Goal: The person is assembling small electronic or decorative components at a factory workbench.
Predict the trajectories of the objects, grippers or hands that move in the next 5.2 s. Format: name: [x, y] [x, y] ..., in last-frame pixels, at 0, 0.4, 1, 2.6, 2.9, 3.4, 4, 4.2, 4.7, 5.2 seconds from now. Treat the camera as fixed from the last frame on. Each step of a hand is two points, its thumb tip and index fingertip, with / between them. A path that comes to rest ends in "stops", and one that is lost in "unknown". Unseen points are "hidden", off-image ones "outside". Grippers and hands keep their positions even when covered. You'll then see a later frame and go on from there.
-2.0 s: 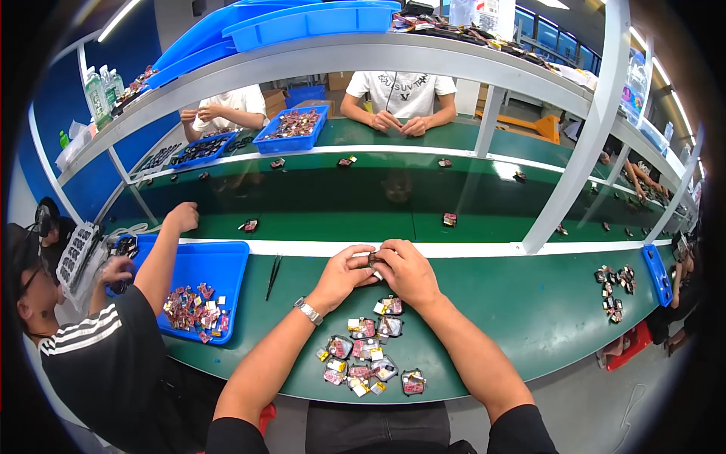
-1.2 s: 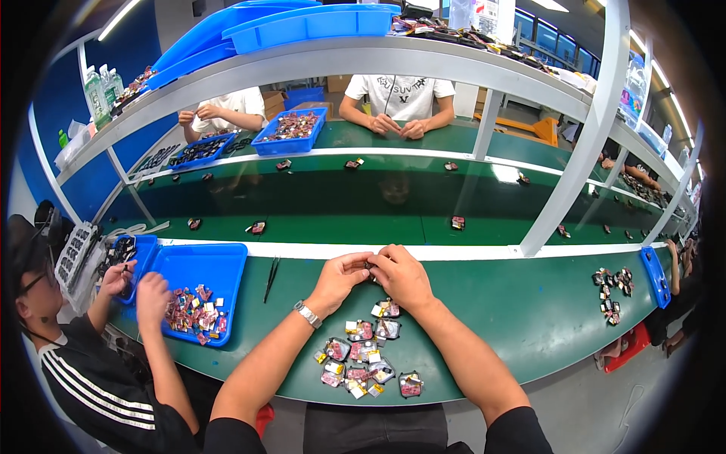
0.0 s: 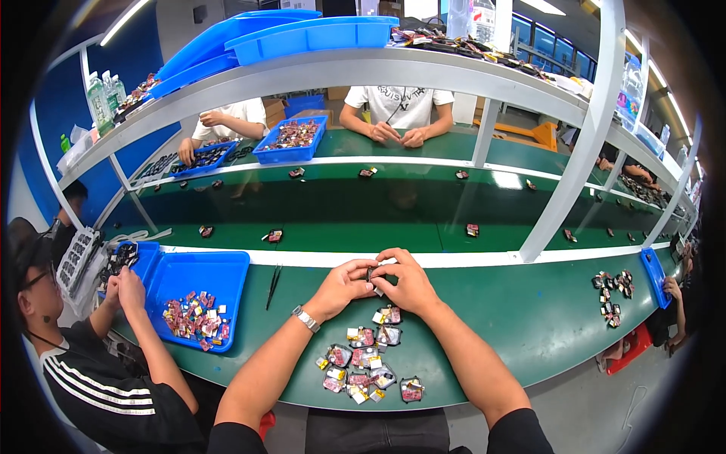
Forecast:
left hand: [369, 282]/[377, 265] [366, 277]/[374, 266] [362, 273]/[370, 264] stops

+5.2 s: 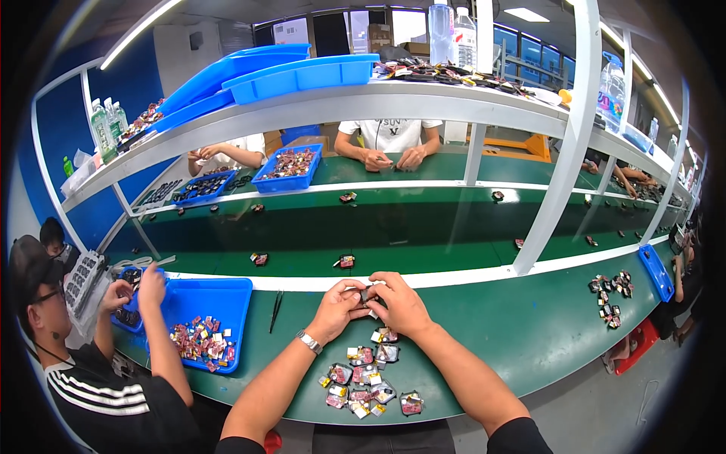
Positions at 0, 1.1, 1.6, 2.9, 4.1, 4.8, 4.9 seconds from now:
small black module with red circuit board: [366, 296] [372, 294] [371, 294] [368, 295] [378, 293] [446, 254] [456, 249]
small black module with red circuit board: [346, 261] [346, 261] [346, 261] [346, 261] [346, 261] [346, 261] [390, 254]
right hand: [374, 303]/[377, 296] [374, 303]/[374, 299] [372, 303]/[370, 296] [371, 302]/[372, 293] [373, 295]/[375, 289] [427, 249]/[443, 244] [406, 258]/[429, 251]

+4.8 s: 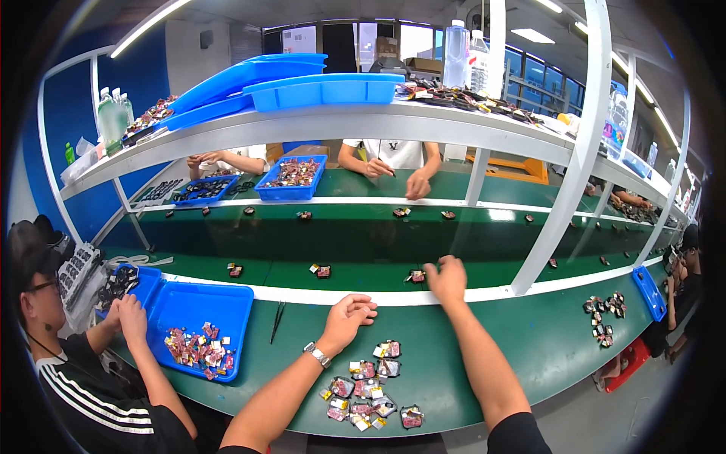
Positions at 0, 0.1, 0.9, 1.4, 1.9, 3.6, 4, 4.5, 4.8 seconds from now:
small black module with red circuit board: [525, 267] [539, 260] stops
small black module with red circuit board: [416, 276] [415, 275] [372, 311] [378, 312] stops
right hand: [429, 266]/[444, 262] [408, 274]/[431, 269] [373, 321]/[377, 294] [382, 314]/[378, 304] [381, 319]/[377, 311] [376, 323]/[377, 321] [372, 324]/[372, 316] stops

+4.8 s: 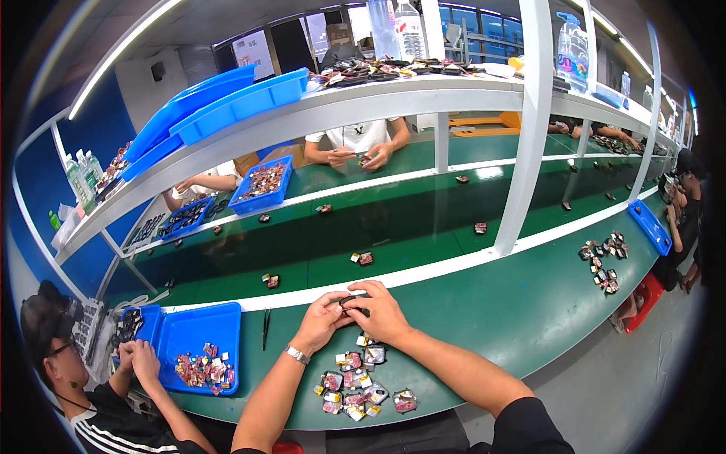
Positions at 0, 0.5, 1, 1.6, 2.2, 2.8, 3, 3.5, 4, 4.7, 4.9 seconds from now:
small black module with red circuit board: [348, 304] [349, 298] [333, 302] [331, 303] [347, 304] [421, 245] [423, 245] [431, 246] stops
small black module with red circuit board: [364, 259] [364, 259] [364, 259] [364, 259] [364, 259] [364, 259] [364, 259] [360, 276] [335, 312] [344, 310] [345, 312]
left hand: [341, 306]/[347, 295] [341, 304]/[346, 292] [343, 304]/[348, 291] [344, 303]/[350, 292] [346, 305]/[349, 296] [346, 305]/[346, 289] [351, 305]/[354, 293] [341, 298]/[351, 293] [349, 304]/[358, 292] [355, 315]/[359, 298] [356, 316]/[361, 300]
right hand: [352, 312]/[348, 306] [349, 311]/[344, 305] [354, 306]/[352, 300] [352, 305]/[350, 298] [354, 302]/[353, 291] [429, 237]/[436, 233] [435, 239]/[444, 231] [388, 281]/[390, 252] [372, 310]/[360, 295] [365, 315]/[365, 310] [366, 316]/[366, 312]

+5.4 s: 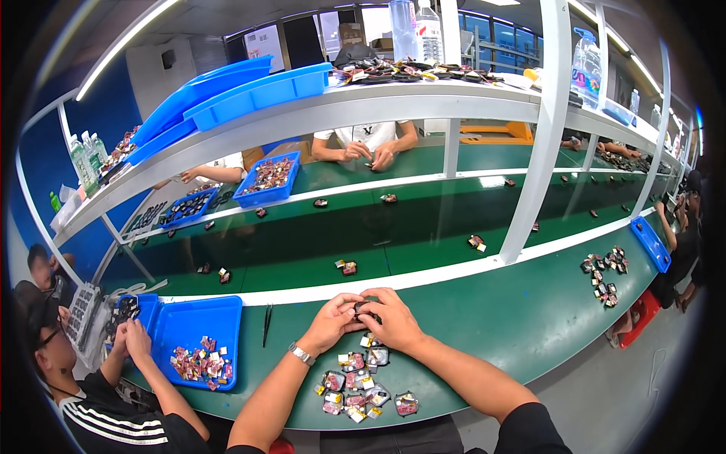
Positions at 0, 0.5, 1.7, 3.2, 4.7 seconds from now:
small black module with red circuit board: [360, 310] [360, 308] [359, 308] [433, 253] [486, 240]
small black module with red circuit board: [348, 268] [348, 268] [348, 268] [348, 268] [338, 311]
right hand: [365, 318]/[364, 312] [361, 316]/[356, 308] [362, 311]/[362, 303] [428, 249]/[433, 245] [362, 310]/[362, 301]

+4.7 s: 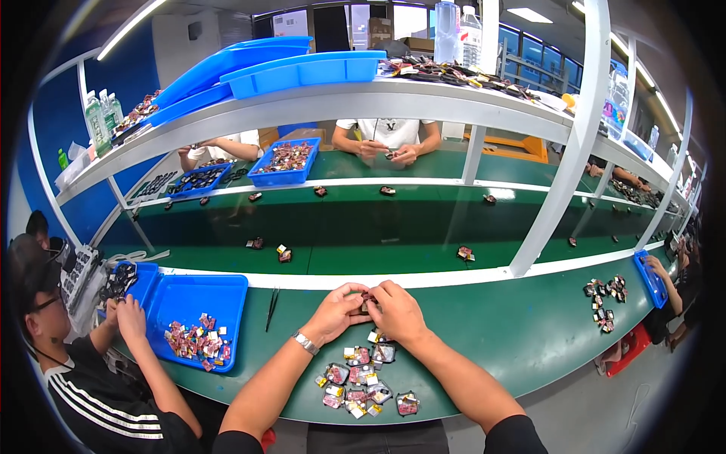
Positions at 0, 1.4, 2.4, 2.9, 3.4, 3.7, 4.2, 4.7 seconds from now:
small black module with red circuit board: [365, 303] [378, 303] [384, 302] [384, 299] [383, 298] [378, 300] stops

